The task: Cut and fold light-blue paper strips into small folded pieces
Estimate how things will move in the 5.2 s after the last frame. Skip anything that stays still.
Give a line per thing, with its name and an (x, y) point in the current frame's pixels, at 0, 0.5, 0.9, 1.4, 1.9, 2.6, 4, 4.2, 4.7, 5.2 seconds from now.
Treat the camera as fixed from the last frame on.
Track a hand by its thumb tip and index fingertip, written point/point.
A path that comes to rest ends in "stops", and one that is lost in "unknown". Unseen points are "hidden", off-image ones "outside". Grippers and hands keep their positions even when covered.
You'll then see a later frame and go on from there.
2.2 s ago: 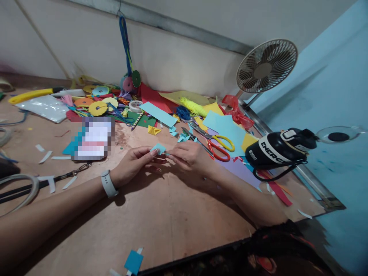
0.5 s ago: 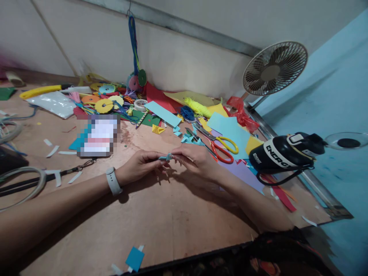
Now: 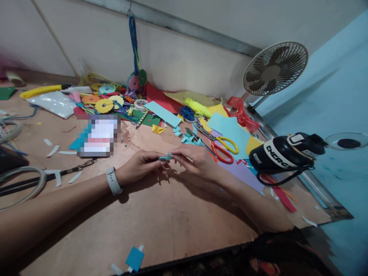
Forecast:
left hand: (167, 163)/(171, 164) (168, 164)/(171, 166) (171, 163)/(172, 169) (172, 164)/(171, 171) (171, 166)/(169, 173) (172, 169)/(168, 178) (171, 160)/(164, 172) (171, 159)/(164, 170) (172, 160)/(166, 168) (172, 161)/(167, 163)
right hand: (174, 159)/(168, 158) (172, 155)/(170, 158) (172, 155)/(169, 156) (170, 157)/(165, 157) (170, 158)/(167, 159) (171, 165)/(168, 167) (168, 161)/(172, 171) (167, 158)/(171, 169) (171, 155)/(173, 165) (172, 152)/(174, 160)

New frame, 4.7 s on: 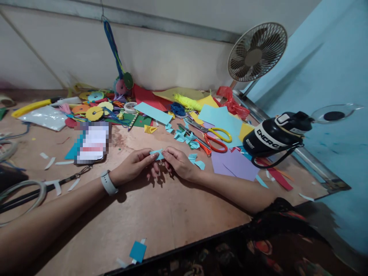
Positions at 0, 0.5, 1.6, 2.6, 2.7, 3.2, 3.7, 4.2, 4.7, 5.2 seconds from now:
small folded light-blue paper piece: hidden hidden (166, 147) (166, 148) (165, 149) (161, 152) hidden hidden hidden hidden
left hand: (162, 156)/(158, 165) (162, 157)/(160, 160) (158, 159)/(165, 155) (158, 162)/(164, 161) (159, 163)/(165, 160) (161, 159)/(162, 163) (159, 159)/(162, 157) stops
right hand: (161, 152)/(166, 161) (163, 149)/(167, 157) (171, 145)/(172, 147) (164, 151)/(165, 147) (164, 153)/(166, 154) (162, 153)/(162, 156) (164, 153)/(161, 153) (164, 153)/(160, 154) (166, 156)/(161, 154) (165, 160)/(162, 156)

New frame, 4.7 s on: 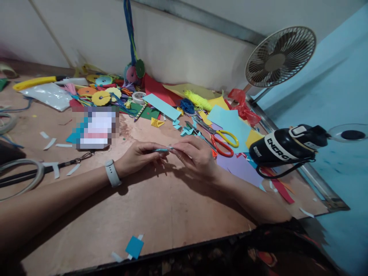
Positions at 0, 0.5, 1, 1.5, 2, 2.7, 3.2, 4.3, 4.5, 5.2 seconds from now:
light-blue folded paper assembly: (163, 150) (163, 150) (162, 150) (162, 150) (163, 154) (166, 152) (166, 151) (167, 157) (166, 156) (164, 151)
left hand: (165, 155)/(168, 152) (164, 154)/(168, 153) (164, 154)/(168, 152) (164, 152)/(169, 150) (167, 160)/(168, 163) (169, 155)/(166, 166) (169, 153)/(165, 164) (170, 157)/(163, 168) (170, 155)/(163, 166) (170, 155)/(165, 157)
right hand: (174, 152)/(169, 150) (173, 157)/(170, 152) (172, 157)/(168, 153) (172, 157)/(170, 152) (172, 154)/(167, 151) (171, 148)/(167, 148) (174, 154)/(166, 147) (172, 152)/(175, 163) (172, 152)/(175, 163) (167, 157)/(171, 164)

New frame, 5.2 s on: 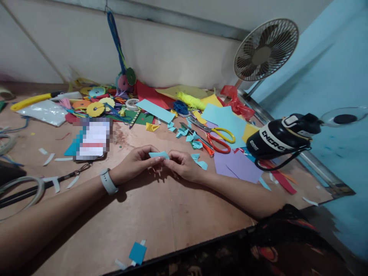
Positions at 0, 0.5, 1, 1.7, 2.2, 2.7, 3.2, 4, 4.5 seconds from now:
light-blue folded paper assembly: (159, 155) (157, 151) (157, 154) (158, 158) (156, 155) (158, 156) (153, 147) (156, 149) (157, 151)
small folded light-blue paper piece: hidden (189, 137) (182, 140) (165, 155) (164, 150) (163, 150) (172, 144) (168, 148) (167, 149)
left hand: (164, 158)/(161, 160) (165, 153)/(160, 161) (162, 156)/(163, 159) (163, 162)/(166, 163) (161, 158)/(164, 159) (162, 160)/(166, 158) (160, 149)/(162, 149) (162, 152)/(164, 151) (162, 154)/(165, 153)
right hand: (163, 160)/(168, 166) (187, 132)/(191, 137) (186, 139)/(188, 143) (166, 153)/(170, 159) (167, 149)/(165, 150) (165, 153)/(162, 153) (172, 143)/(173, 142) (173, 150)/(167, 145) (172, 150)/(166, 145)

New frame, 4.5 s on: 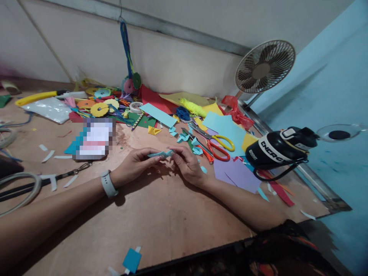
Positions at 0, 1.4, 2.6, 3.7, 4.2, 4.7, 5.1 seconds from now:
light-blue folded paper assembly: (159, 155) (161, 154) (161, 158) (164, 162) (163, 163) (161, 161) (162, 159)
left hand: (164, 158)/(166, 157) (165, 157)/(164, 152) (166, 160)/(166, 156) (165, 157)/(165, 169) (164, 156)/(163, 171) (167, 161)/(163, 166) (167, 164)/(165, 158)
right hand: (173, 155)/(167, 149) (173, 155)/(166, 144) (171, 154)/(170, 156) (165, 162)/(171, 170) (166, 163)/(172, 170) (167, 162)/(171, 166) (194, 141)/(199, 143)

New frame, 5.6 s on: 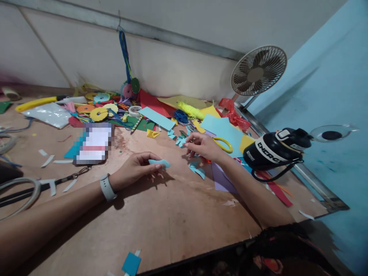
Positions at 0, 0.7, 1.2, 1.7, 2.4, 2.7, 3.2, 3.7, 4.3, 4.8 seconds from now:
light-blue folded paper assembly: (159, 163) (160, 163) (163, 169) (161, 164) (160, 167) (159, 166) (158, 160) (157, 158) (153, 152) (153, 152)
small folded light-blue paper piece: (182, 142) (164, 153) (169, 153) (166, 155) (164, 160) (164, 160) (177, 144) (171, 155) (166, 169) (166, 169)
left hand: (164, 166)/(163, 164) (165, 167)/(165, 164) (166, 173)/(167, 171) (163, 166)/(166, 163) (162, 170)/(167, 168) (161, 170)/(165, 168) (163, 160)/(163, 159) (162, 162)/(163, 160) (160, 155)/(158, 155) (158, 155)/(156, 153)
right hand: (184, 145)/(187, 145) (172, 159)/(173, 159) (163, 158)/(168, 147) (172, 158)/(166, 156) (164, 163)/(162, 154) (164, 161)/(166, 160) (178, 144)/(175, 146) (173, 155)/(170, 155) (166, 164)/(168, 168) (220, 155)/(218, 149)

